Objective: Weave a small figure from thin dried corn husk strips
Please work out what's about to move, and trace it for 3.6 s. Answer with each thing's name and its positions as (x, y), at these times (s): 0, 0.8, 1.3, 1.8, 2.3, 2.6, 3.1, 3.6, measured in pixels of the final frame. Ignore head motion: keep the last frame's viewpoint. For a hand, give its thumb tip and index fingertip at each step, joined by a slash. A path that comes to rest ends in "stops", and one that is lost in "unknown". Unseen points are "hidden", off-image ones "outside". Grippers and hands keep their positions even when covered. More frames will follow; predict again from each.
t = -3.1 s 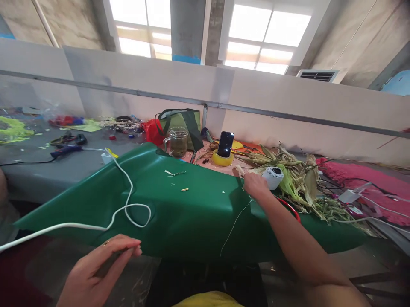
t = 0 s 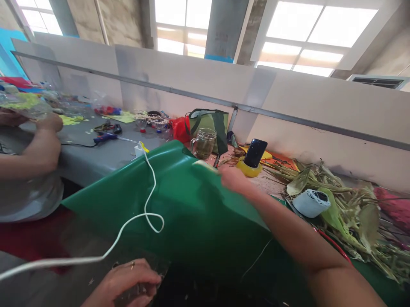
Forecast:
pale folded corn husk strip: (208, 167) (195, 196) (200, 233) (252, 203) (242, 189) (277, 196) (271, 200) (269, 197)
right hand: (220, 184)/(217, 184) (218, 198)/(212, 200) (229, 230)/(223, 236) (270, 219)/(265, 218) (255, 210)/(249, 209) (277, 203)/(282, 197) (326, 179)/(330, 186) (309, 175)/(310, 172)

